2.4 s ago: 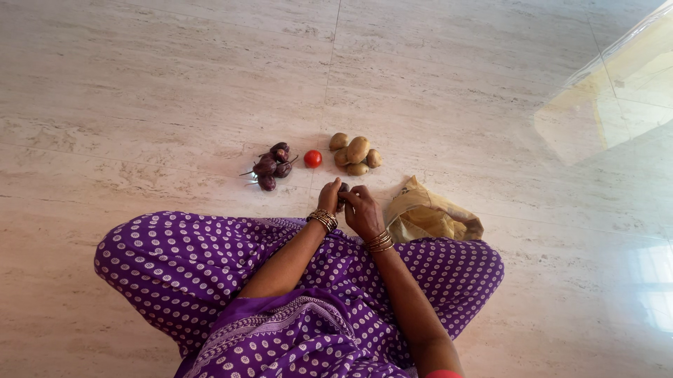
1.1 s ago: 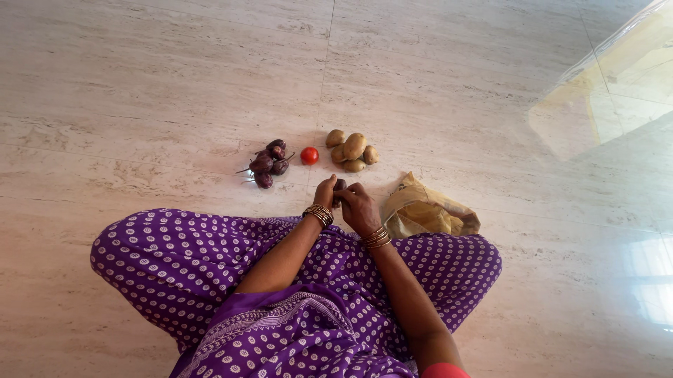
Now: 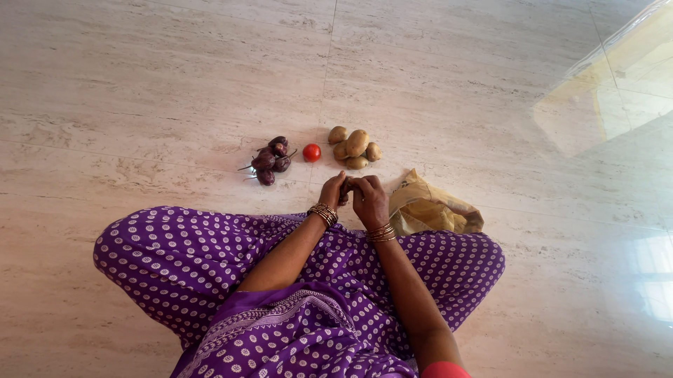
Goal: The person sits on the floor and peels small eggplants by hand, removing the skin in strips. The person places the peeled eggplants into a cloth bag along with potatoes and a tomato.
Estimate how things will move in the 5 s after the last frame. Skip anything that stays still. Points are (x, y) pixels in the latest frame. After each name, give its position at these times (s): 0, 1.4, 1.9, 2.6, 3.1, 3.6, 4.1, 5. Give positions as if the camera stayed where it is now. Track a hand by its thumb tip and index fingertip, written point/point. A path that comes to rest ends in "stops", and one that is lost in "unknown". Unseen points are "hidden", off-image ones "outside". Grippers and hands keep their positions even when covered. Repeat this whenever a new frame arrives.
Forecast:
small purple eggplant: (347, 185) (344, 186) (345, 185) (354, 183) (358, 183) (362, 185) (354, 185) (354, 185)
left hand: (341, 172)/(351, 182) (340, 169)/(348, 182) (340, 171)/(347, 181) (349, 175)/(353, 177) (355, 182)/(355, 177) (358, 185)/(357, 179) (350, 177)/(350, 172) (350, 177)/(356, 176)
right hand: (356, 186)/(352, 181) (347, 195)/(342, 187) (351, 190)/(347, 183) (363, 184)/(359, 177) (365, 182)/(361, 177) (372, 180)/(368, 175) (362, 185)/(357, 180) (363, 184)/(359, 178)

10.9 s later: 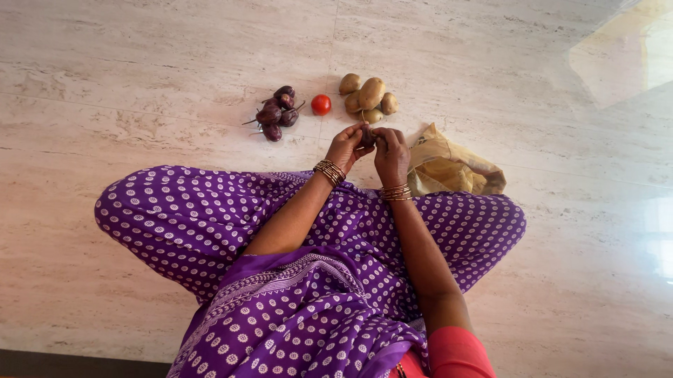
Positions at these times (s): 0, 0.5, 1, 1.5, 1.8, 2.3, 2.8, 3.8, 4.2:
right hand: (380, 137)/(377, 131) (370, 144)/(367, 138) (369, 143)/(365, 136) (372, 141)/(368, 136) (368, 143)/(365, 138) (371, 143)/(366, 137) (374, 142)/(369, 136) stops

